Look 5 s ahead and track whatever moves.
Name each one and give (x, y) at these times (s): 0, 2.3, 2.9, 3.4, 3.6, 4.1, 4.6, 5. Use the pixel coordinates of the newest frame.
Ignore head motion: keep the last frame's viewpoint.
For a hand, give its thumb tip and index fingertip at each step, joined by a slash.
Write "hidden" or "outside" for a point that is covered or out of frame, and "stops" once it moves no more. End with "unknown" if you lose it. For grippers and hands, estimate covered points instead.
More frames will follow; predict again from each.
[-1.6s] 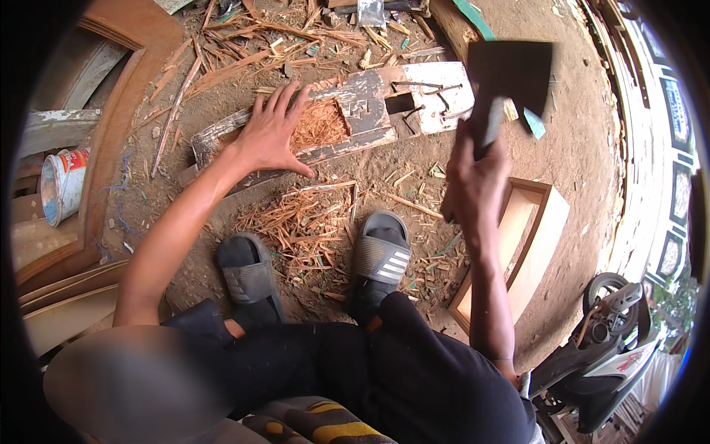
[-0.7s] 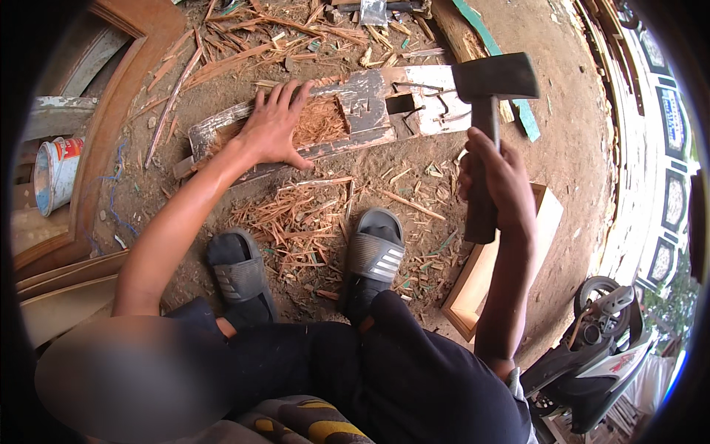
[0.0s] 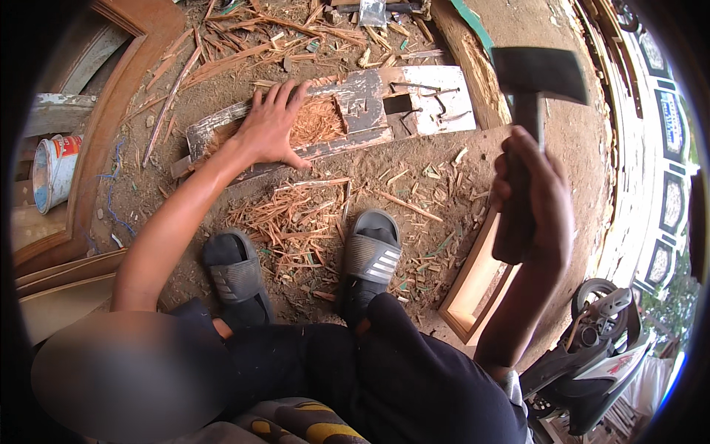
hatchet with dark handle: (528, 120) (506, 119) (441, 137) (612, 76) (433, 142) (556, 95) (454, 164) (422, 222)
rotted wooden beam with peeling paint and bent nails: (334, 118) (336, 119) (336, 122) (337, 121) (346, 129) (345, 124) (347, 127) (346, 107)
left hand: (307, 165)/(311, 79) (308, 166)/(312, 81) (318, 172)/(314, 84) (318, 172)/(312, 86) (323, 176)/(321, 88) (319, 174)/(318, 88) (321, 175)/(324, 88) (283, 127)/(328, 63)
right hand: (527, 129)/(520, 148) (492, 132)/(488, 152) (426, 157)/(429, 174) (544, 83)/(520, 96) (432, 167)/(444, 185) (499, 115)/(499, 141) (430, 176)/(431, 192) (408, 237)/(410, 249)

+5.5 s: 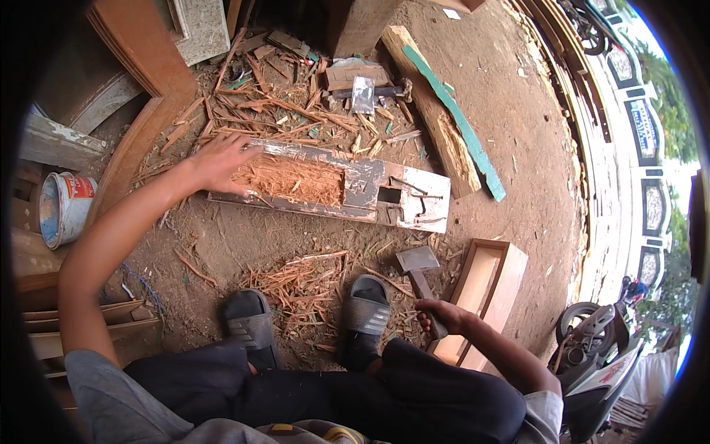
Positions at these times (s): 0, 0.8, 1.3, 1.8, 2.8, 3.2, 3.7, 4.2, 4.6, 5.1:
hatchet with dark handle: (420, 282) (430, 274) (433, 278) (432, 279) (432, 281) (433, 280) (428, 289) (429, 289) (423, 292) (413, 295)
rotted wooden beam with peeling paint and bent nails: (331, 183) (327, 208) stops
small gray-brown wood block: (288, 43) (288, 43) (288, 43) (288, 43) (288, 43) (288, 43) (288, 43) (275, 52) (374, 122) (427, 187)
left hand: (243, 196)/(258, 149) (259, 199)/(234, 194) (270, 121)/(271, 122) (263, 132)/(257, 133) (243, 107)/(250, 103) (263, 90)/(262, 89) (280, 55)/(295, 34) (273, 58)/(265, 47) (363, 129)/(357, 113) (422, 201)/(423, 174)
right hand: (416, 304)/(420, 310) (430, 293)/(441, 299) (433, 299)/(442, 299) (434, 301)/(440, 297) (433, 303)/(442, 302) (434, 301)/(442, 304) (424, 310)/(430, 313) (427, 311)/(430, 316) (415, 306)/(415, 314) (410, 308)/(399, 312)

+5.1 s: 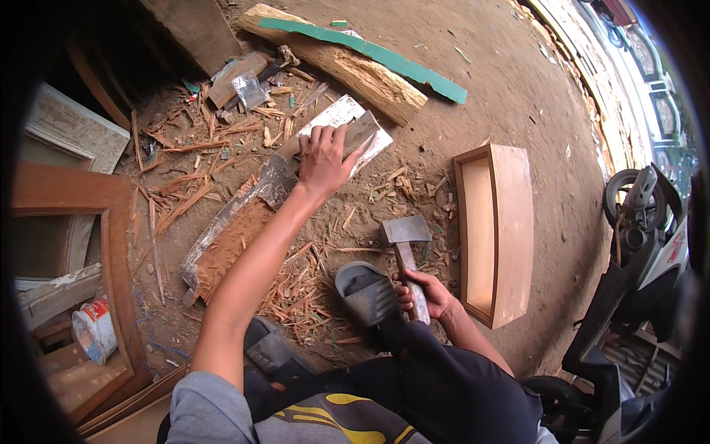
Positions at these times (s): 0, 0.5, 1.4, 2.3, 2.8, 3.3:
hatchet with dark handle: (405, 254) (407, 255) (408, 135) outside (447, 75) (396, 116)
left hand: (360, 152)/(345, 125) (354, 158)/(341, 133) (357, 156)/(343, 136) (356, 155)/(343, 137) (354, 154)/(340, 139) (353, 153)/(339, 142)
right hand: (408, 270)/(397, 278) (408, 271)/(404, 276) (406, 156)/(414, 170) (429, 52)/(429, 77) (434, 102)/(439, 123) (393, 139)/(403, 159)

